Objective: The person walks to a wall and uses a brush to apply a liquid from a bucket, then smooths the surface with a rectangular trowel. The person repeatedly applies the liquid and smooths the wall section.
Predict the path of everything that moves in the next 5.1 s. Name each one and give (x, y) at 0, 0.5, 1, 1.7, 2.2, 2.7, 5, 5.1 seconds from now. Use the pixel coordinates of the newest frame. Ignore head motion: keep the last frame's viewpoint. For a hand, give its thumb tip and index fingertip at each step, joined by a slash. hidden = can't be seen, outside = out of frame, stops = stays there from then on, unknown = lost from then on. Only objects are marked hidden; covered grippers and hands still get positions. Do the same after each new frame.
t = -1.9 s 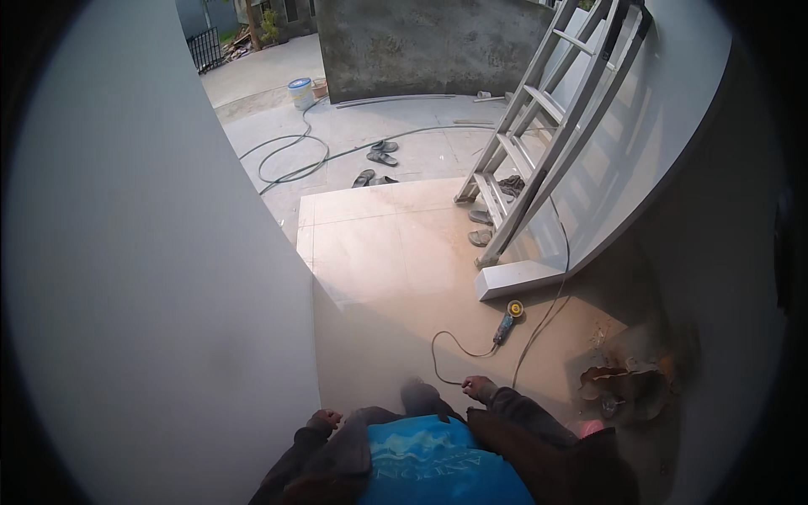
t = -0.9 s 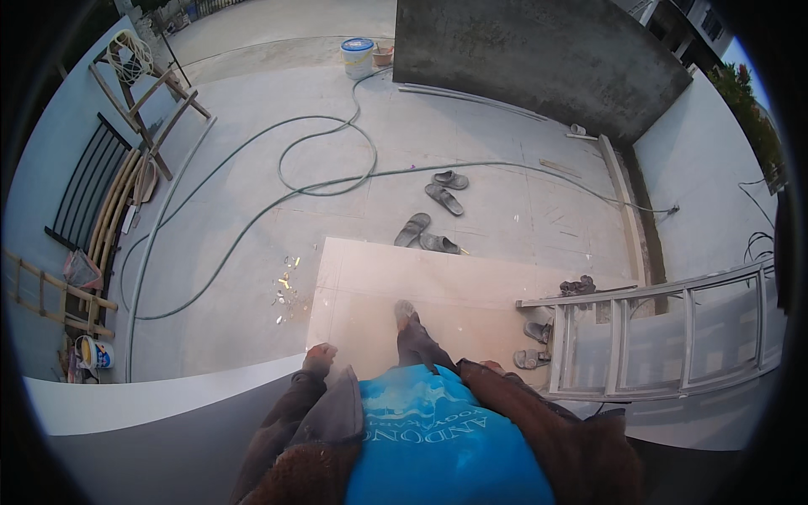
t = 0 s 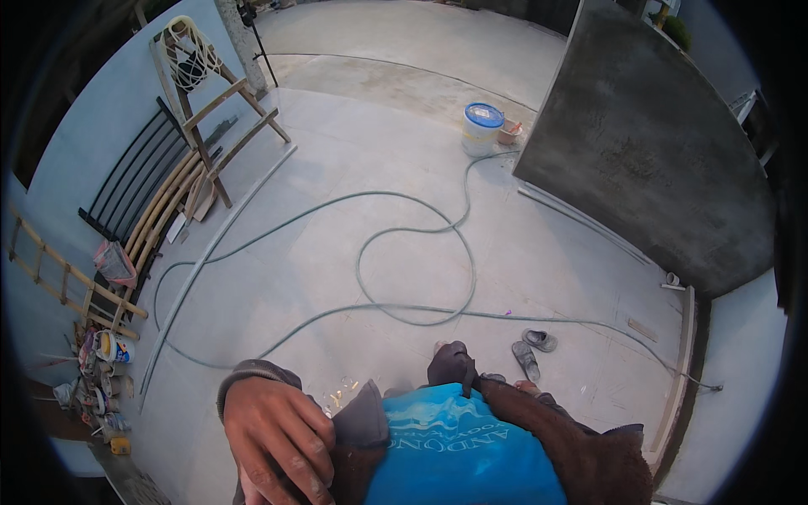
cigarette: (511, 286) (482, 210) (477, 176) (465, 88) hidden hidden hidden hidden
left hand: outside (384, 93)/(388, 82) (382, 11)/(385, 6) outside outside (489, 58)/(489, 59) (648, 137)/(646, 139) (654, 143)/(652, 145)
right hand: (505, 389)/(505, 389) (479, 215)/(480, 214) (472, 177)/(474, 177) (463, 89)/(464, 90) (474, 104)/(475, 107) (504, 96)/(503, 99) (636, 153)/(635, 156) (651, 164)/(650, 166)

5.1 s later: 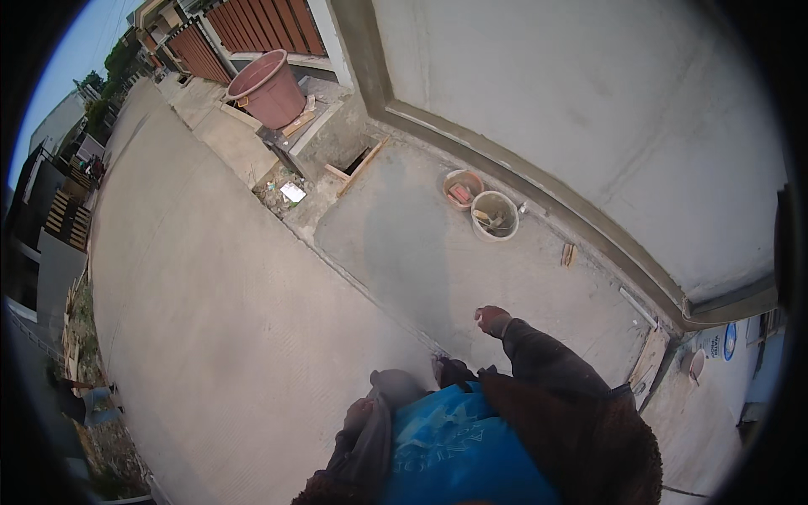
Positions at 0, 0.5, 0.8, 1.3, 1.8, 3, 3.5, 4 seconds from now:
white mortar bucket with trowels: (494, 216) (494, 216) (494, 216) (494, 216) (494, 216) (415, 156) stops
cigarette: hidden (442, 255) (424, 237) (443, 208) hidden hidden hidden (389, 178)
left hand: (371, 404)/(371, 403) (314, 289)/(317, 294) (298, 220)/(300, 224) (305, 198)/(302, 202) (305, 170)/(301, 174) (323, 157)/(323, 160) (336, 162)/(331, 167) (390, 177)/(391, 179)
right hand: (479, 325)/(476, 321) (449, 258)/(444, 253) (430, 238)/(429, 234) (440, 208)/(446, 209) (498, 240)/(495, 252) (418, 154)/(414, 155) (430, 178)/(430, 179) (460, 204)/(468, 199)

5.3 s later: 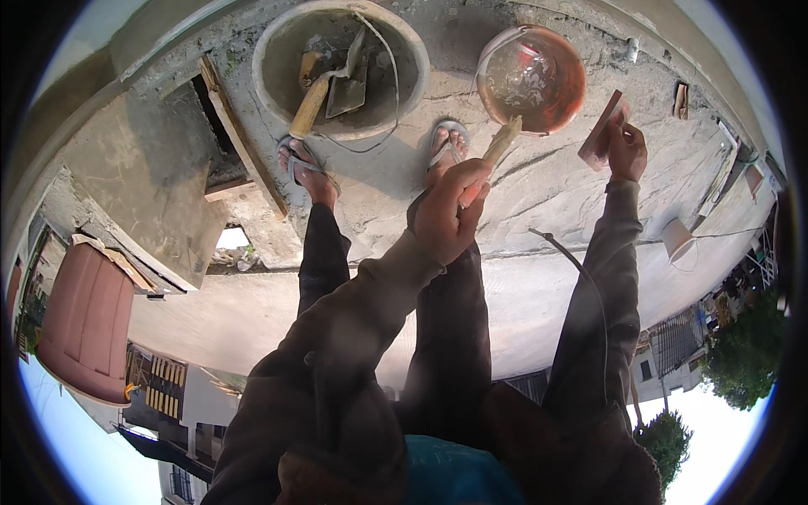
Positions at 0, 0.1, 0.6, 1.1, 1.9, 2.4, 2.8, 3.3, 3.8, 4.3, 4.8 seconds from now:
red rectangular plastering float: (602, 130) (597, 114) (344, 99) (257, 174) hidden hidden hidden hidden hidden hidden hidden
wooden-handled paintbrush: (494, 154) (462, 165) (217, 256) (202, 265) (79, 400) (91, 395) (80, 330) (67, 314) (65, 318) (68, 315) (76, 305)
left hand: (475, 189)/(476, 163) (441, 217)/(441, 192) (213, 288)/(211, 276) (200, 295)/(200, 284) (115, 417)/(101, 401) (88, 400)/(81, 381) (70, 335)/(70, 319) (53, 317)/(55, 301) (53, 321)/(54, 304) (55, 318)/(57, 303) (65, 311)/(64, 297)
right hand: (624, 116)/(635, 112) (603, 113)/(614, 97) (345, 88)/(363, 78) (364, 90)/(380, 76) unknown

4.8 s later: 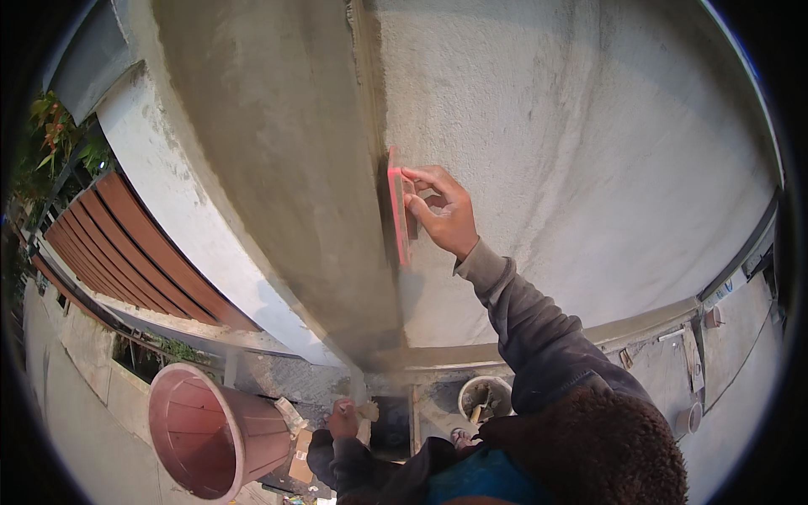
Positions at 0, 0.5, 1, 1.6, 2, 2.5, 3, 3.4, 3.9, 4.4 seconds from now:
red rectangular plastering float: (399, 211) (431, 288) (422, 118) (289, 138) (339, 18) outside (310, 12) (301, 43) (293, 79) (399, 326)
wooden-handled paintbrush: (364, 410) (364, 394) (387, 376) (360, 375) (356, 380) (357, 386) (357, 394) (362, 399) (346, 406) (355, 400)
left hand: (349, 405)/(346, 402) (326, 415)/(330, 407) (348, 376)/(354, 372) (329, 368)/(333, 366) (326, 374)/(330, 372) (332, 374)/(336, 374) (331, 380)/(334, 379) (328, 383)/(332, 385) (327, 385)/(328, 382) (323, 387)/(324, 384)
right hand: (405, 192)/(400, 165) (434, 286)/(425, 266) (423, 113)/(433, 71) (292, 109)/(286, 85) (326, 2)/outside (349, 6)/(351, 0) outside outside (328, 89)/(324, 78) (396, 332)/(380, 322)

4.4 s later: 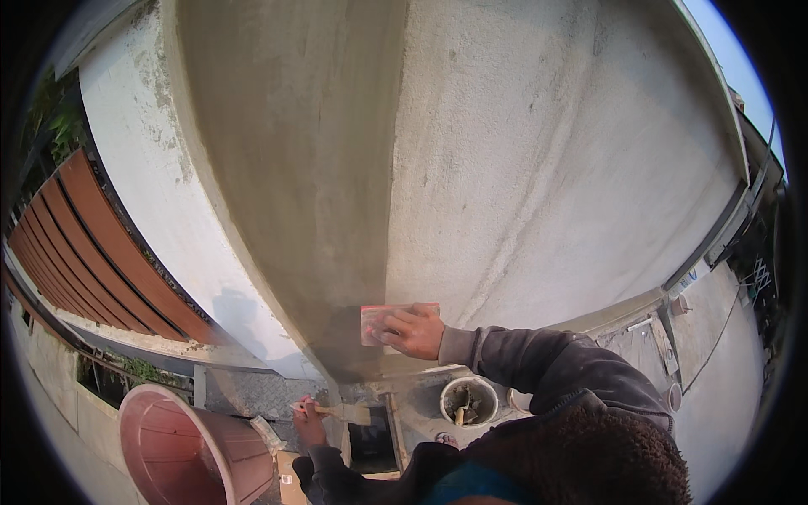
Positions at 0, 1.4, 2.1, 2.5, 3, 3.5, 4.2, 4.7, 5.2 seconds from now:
red rectangular plastering float: (396, 324) (445, 78) (408, 19) outside outside (459, 115) (392, 195) (372, 160) (350, 121)
wooden-handled paintbrush: (342, 412) (337, 408) (339, 407) (343, 405) (342, 406) (348, 408) (346, 408) (342, 417) (358, 407)
left hand: (306, 401)/(307, 398) (301, 394)/(303, 392) (303, 394)/(306, 393) (308, 391)/(310, 391) (305, 393)/(308, 392) (312, 393)/(315, 392) (310, 393)/(313, 390) (306, 402)/(311, 404) (325, 389)/(327, 386)
right hand: (393, 332)/(376, 321) (455, 72)/(460, 44) (415, 1)/outside outside outside (465, 115)/(467, 86) (382, 218)/(366, 210) (359, 32)/(349, 13) outside

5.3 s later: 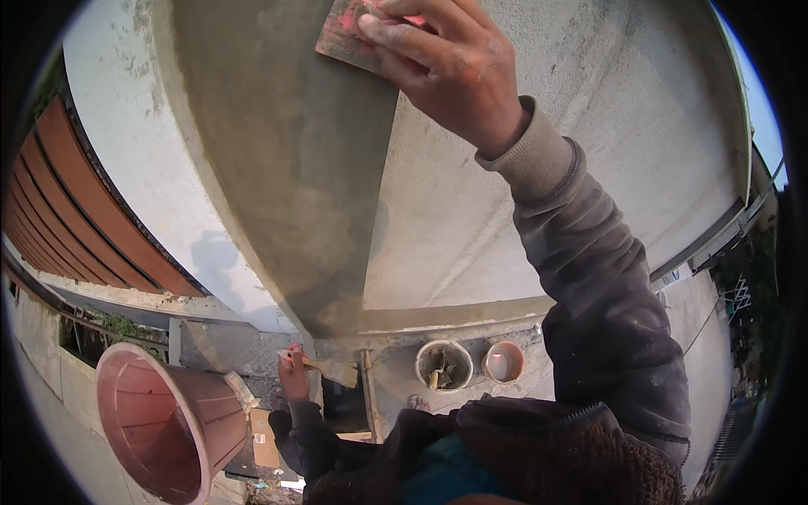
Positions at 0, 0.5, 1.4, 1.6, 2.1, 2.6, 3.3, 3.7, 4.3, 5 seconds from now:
red rectangular plastering float: (372, 34) outside outside outside outside (425, 61) outside (406, 90) (405, 122) (399, 125)
wooden-handled paintbrush: (330, 370) (341, 366) (332, 369) (332, 368) (333, 361) (323, 364) (341, 343) (340, 333) (338, 332) (328, 334)
cigarette: (284, 353) (297, 349) (286, 355) (285, 354) (288, 346) (276, 352) (296, 336) (289, 325) (287, 324) (275, 327)
left hand: (294, 349)/(297, 346) (308, 346)/(310, 343) (296, 351)/(299, 350) (296, 349)/(300, 349) (295, 343)/(297, 341) (288, 345)/(290, 343) (317, 326)/(321, 323) (294, 322)/(298, 317) (291, 321)/(295, 317) (285, 321)/(289, 316)
right hand: (384, 52)/(364, 37) outside outside outside outside (440, 43)/(445, 12) unknown

